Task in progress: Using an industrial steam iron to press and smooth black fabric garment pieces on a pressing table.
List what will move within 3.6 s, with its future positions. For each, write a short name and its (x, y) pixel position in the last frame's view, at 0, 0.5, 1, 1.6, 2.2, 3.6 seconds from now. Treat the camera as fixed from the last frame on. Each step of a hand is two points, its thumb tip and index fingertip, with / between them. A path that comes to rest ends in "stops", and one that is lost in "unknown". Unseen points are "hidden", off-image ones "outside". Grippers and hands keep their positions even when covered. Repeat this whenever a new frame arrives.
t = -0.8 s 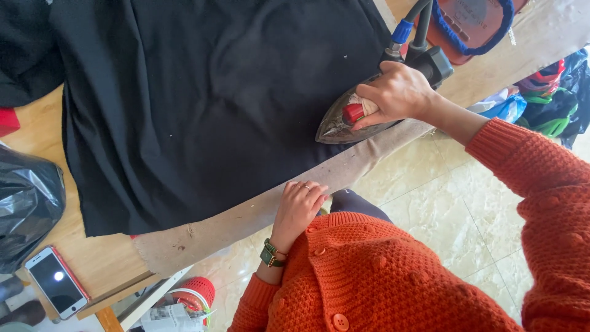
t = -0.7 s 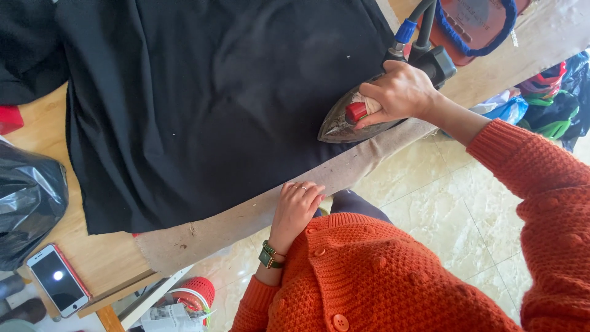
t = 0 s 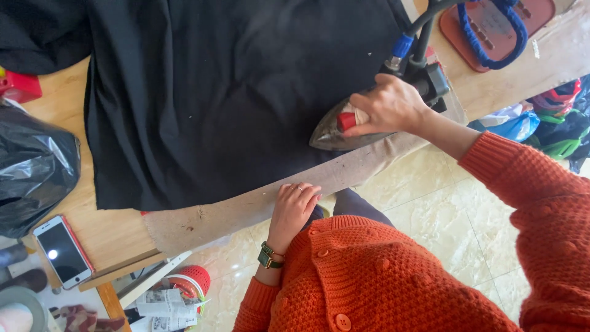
industrial steam iron: (371, 113) (372, 118) (366, 121) (352, 66) (372, 113) (546, 75)
left hand: (320, 198)/(322, 189) (317, 196)/(320, 188) (316, 190)/(319, 182) (320, 190)/(320, 182) (328, 177)/(327, 173) (344, 154)/(334, 132)
right hand: (346, 136)/(365, 106) (352, 149)/(364, 117) (341, 142)/(361, 114) (319, 80)/(347, 51) (340, 134)/(360, 108) (532, 57)/(521, 51)

